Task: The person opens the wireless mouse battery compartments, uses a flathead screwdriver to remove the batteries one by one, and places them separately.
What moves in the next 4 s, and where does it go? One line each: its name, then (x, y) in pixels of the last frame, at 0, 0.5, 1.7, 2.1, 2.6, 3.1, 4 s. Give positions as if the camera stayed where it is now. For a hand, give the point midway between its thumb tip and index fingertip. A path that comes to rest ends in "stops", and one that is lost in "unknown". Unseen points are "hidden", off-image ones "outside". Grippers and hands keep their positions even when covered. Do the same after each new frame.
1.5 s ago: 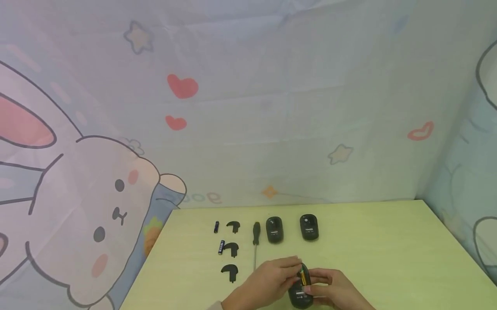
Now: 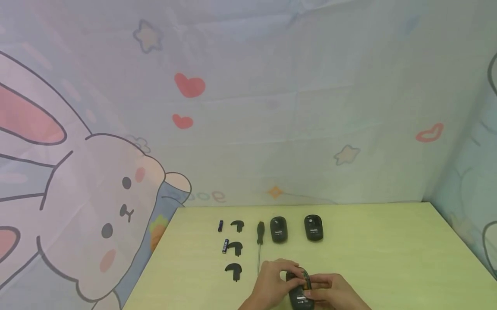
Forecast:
yellow and green battery: (304, 282) (304, 281) (281, 268) (255, 260) (228, 263) (215, 269) (214, 269)
left hand: (301, 271) (302, 270) (279, 252) (253, 246) (228, 250) (216, 256) (215, 256)

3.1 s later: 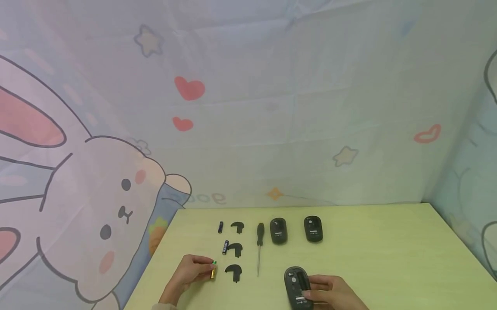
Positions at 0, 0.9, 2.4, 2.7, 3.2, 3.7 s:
black wireless mouse: (298, 289) (299, 290) (307, 287) (309, 288) (329, 267) (343, 247)
left hand: (216, 258) (214, 258) (295, 276) (298, 279) (315, 256) (329, 237)
right hand: (299, 278) (299, 280) (307, 276) (308, 277) (329, 258) (343, 241)

